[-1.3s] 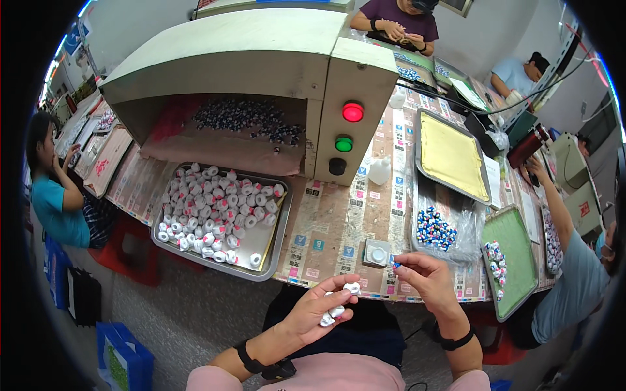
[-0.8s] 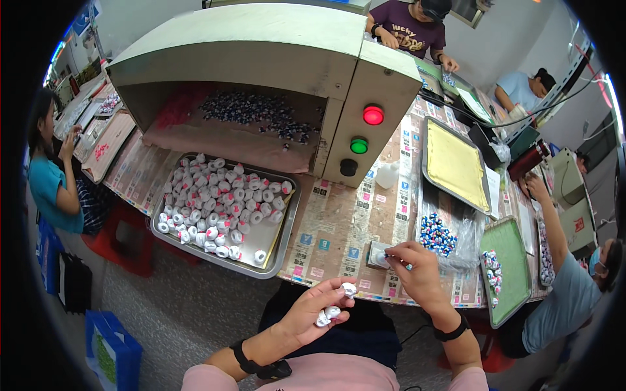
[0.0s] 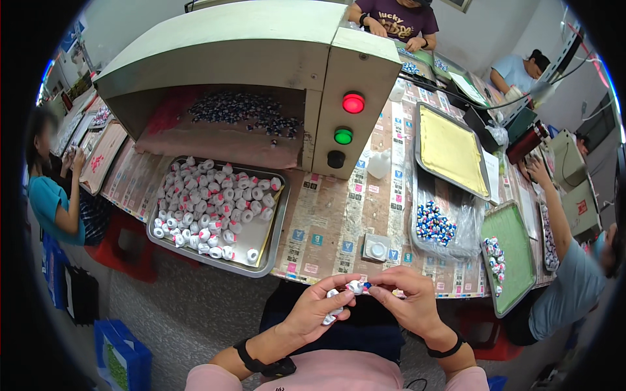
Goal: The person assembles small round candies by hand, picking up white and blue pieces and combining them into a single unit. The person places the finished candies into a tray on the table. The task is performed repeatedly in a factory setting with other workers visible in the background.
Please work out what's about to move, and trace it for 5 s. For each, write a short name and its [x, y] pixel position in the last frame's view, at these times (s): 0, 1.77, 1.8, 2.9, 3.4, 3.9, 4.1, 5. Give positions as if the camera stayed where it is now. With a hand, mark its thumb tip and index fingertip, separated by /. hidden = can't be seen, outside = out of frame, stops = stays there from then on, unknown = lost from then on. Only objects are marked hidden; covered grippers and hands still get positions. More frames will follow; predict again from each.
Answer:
small blue candy piece: hidden [426, 203] [427, 202] [383, 251] [378, 253] [365, 289] [363, 292] hidden
white and pink round candy: [334, 294] [332, 295] [332, 295] [342, 291] [345, 288] [355, 291] [355, 294] [494, 232]
white and pink round candy: hidden [322, 310] [323, 310] [323, 294] [322, 294] [331, 296] stops
white and pink round candy: [330, 318] [307, 323] [307, 323] [319, 317] [321, 315] hidden hidden [315, 319]
left hand: [349, 294]/[359, 277] [325, 293]/[338, 289] [325, 294]/[337, 289] [336, 293]/[349, 280] [335, 287]/[349, 278] [349, 296]/[358, 281] [351, 298]/[359, 284] [332, 295]/[341, 291]
right hand: [374, 289]/[372, 278] [431, 207]/[428, 202] [432, 207]/[429, 201] [389, 255]/[387, 247] [385, 258]/[383, 248] [372, 293]/[369, 281] [371, 296]/[368, 285] [497, 234]/[498, 230]

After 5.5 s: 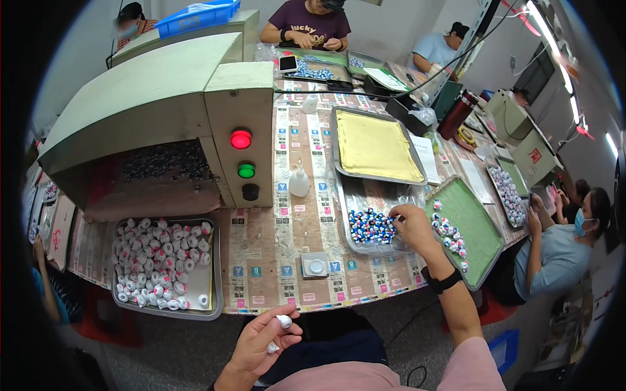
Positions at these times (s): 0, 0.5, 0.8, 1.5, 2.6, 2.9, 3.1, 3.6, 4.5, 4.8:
small blue candy piece: [393, 217] [362, 264] [337, 279] [321, 266] [313, 314] [347, 283] hidden hidden hidden hidden
white and pink round candy: [284, 321] [291, 311] [292, 308] [293, 311] [308, 315] [337, 285] [437, 218] [437, 209] hidden hidden
small blue candy piece: hidden hidden hidden hidden hidden hidden hidden hidden [355, 266] [332, 268]
white and pink round candy: [273, 347] [283, 341] [287, 340] hidden hidden hidden [268, 336] [279, 328] [301, 305] [302, 306]
left hand: [278, 320]/[289, 306] [285, 315]/[295, 299] [289, 316]/[295, 297] [290, 318]/[293, 301] [306, 320]/[307, 308] [296, 314]/[295, 297] [269, 314]/[275, 307] [283, 328]/[284, 317] [286, 311]/[296, 294] [287, 314]/[294, 298]
right hand: [397, 223]/[395, 216] [364, 271]/[360, 261] [340, 285]/[334, 279] [326, 268]/[323, 262] [320, 318]/[316, 311] [358, 283]/[357, 275] [438, 224]/[440, 220] [436, 213]/[436, 208] [356, 273]/[351, 262] [335, 271]/[332, 264]

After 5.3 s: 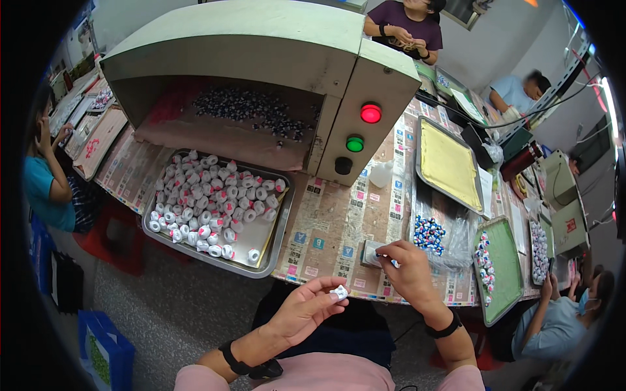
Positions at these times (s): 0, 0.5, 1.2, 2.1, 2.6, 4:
small blue candy piece: [379, 256] [366, 289] [366, 298] hidden hidden hidden
white and pink round candy: [339, 292] [347, 291] [340, 302] [447, 311] [499, 307] [499, 307]
left hand: [334, 295]/[342, 283] [346, 295]/[352, 281] [352, 306]/[354, 290] [245, 262]/[236, 228] [256, 242]/[248, 219] [344, 289]/[356, 277]
right hand: [384, 259]/[382, 252] [373, 293]/[371, 283] [372, 304]/[368, 293] [503, 302]/[505, 299] [454, 274]/[455, 267] [409, 277]/[407, 266]

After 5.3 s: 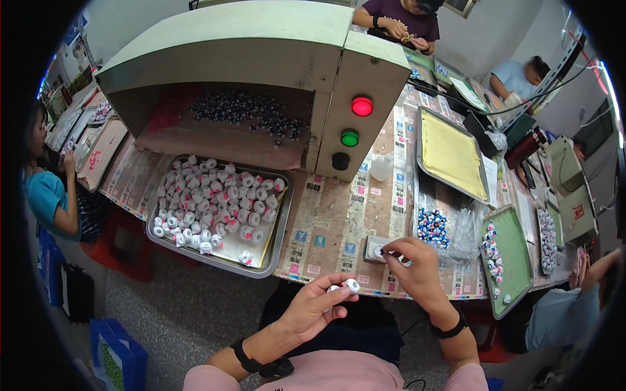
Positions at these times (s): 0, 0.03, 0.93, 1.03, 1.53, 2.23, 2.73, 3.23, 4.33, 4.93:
small blue candy piece: [382, 252] [382, 254] [368, 295] [373, 295] hidden hidden hidden hidden hidden hidden
white and pink round candy: [352, 285] [352, 286] [360, 295] [364, 295] [509, 289] stops
small blue candy piece: hidden hidden hidden hidden hidden hidden [445, 238] [423, 260] [378, 267] [364, 295]
white and pink round candy: [334, 289] [334, 290] [340, 297] [344, 298] [327, 293] [329, 295] [338, 295] [347, 288] [349, 289] [355, 296]
left hand: [344, 291]/[351, 277] [345, 291]/[352, 277] [357, 300]/[362, 287] [360, 301]/[364, 284] [328, 292]/[336, 285] [325, 296]/[334, 285] [334, 296]/[343, 285] [339, 289]/[350, 280] [343, 292]/[352, 279] [354, 299]/[360, 287]
right hand: [388, 257]/[387, 251] [388, 259]/[387, 252] [377, 300]/[374, 291] [382, 301]/[379, 291] [509, 288]/[512, 286] [450, 246]/[448, 238] [446, 243]/[444, 235] [425, 264]/[424, 255] [385, 274]/[385, 265] [371, 300]/[370, 291]

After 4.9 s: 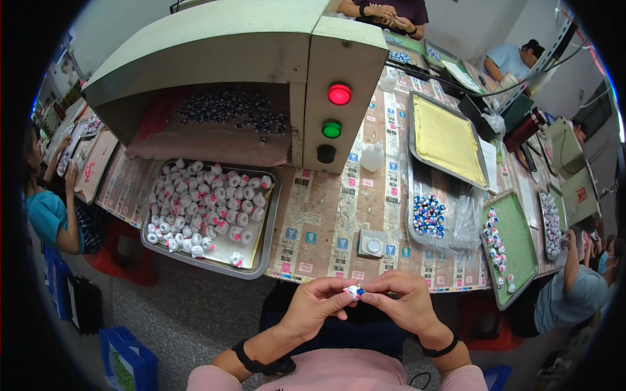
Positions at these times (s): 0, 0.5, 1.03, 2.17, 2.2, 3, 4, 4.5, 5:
small blue candy piece: [360, 291] [441, 265] hidden hidden hidden hidden hidden hidden hidden
white and pink round candy: [351, 292] [434, 266] hidden hidden hidden hidden hidden hidden hidden
small blue candy piece: hidden hidden hidden [409, 252] [406, 252] [378, 245] [360, 292] [427, 262] hidden
white and pink round candy: hidden hidden [339, 298] [340, 282] [340, 281] [340, 285] [353, 292] [419, 262] hidden
left hand: [350, 295]/[356, 282] [336, 293]/[344, 280] [338, 297]/[346, 289] [332, 288]/[341, 270] [334, 287]/[343, 269] [335, 289]/[343, 275] [350, 301]/[349, 287] [334, 296]/[333, 272] [218, 258]/[199, 229]
right hand: [367, 296]/[366, 287] [448, 272]/[450, 265] [508, 261]/[511, 256] [413, 253]/[411, 246] [410, 255]/[408, 247] [384, 249]/[383, 242] [367, 295]/[366, 288] [437, 267]/[439, 262] [518, 265]/[520, 261]

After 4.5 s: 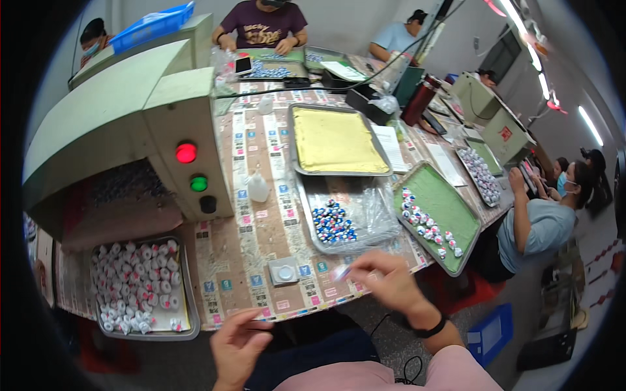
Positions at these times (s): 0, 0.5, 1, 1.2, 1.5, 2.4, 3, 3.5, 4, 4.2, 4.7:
small blue candy piece: hidden hidden hidden hidden hidden [339, 246] [301, 269] [291, 273] [282, 311] [281, 314] [288, 320]
white and pink round candy: hidden hidden hidden hidden [147, 315] [168, 312] [258, 314] [260, 316] [275, 313] [278, 315] [283, 319]
bunch of white and pink candies: hidden hidden hidden hidden [148, 325] [173, 330] [257, 333] [257, 339] [269, 337] [271, 339] [261, 335]
left hand: [267, 335]/[256, 313] [161, 330]/[135, 309] [161, 315]/[141, 297] [158, 315]/[145, 306] [151, 319]/[145, 312] [159, 314]/[164, 293] [252, 320]/[258, 301] [255, 321]/[262, 306] [270, 320]/[274, 304] [273, 321]/[277, 305] [282, 325]/[280, 304]
right hand: [358, 274]/[358, 268] [461, 226]/[461, 222] [400, 254]/[396, 243] [380, 261]/[376, 253] [371, 234]/[369, 226] [345, 248]/[339, 240] [305, 273]/[301, 263] [297, 273]/[293, 268] [293, 311]/[285, 303] [292, 317]/[283, 309] [302, 319]/[293, 311]

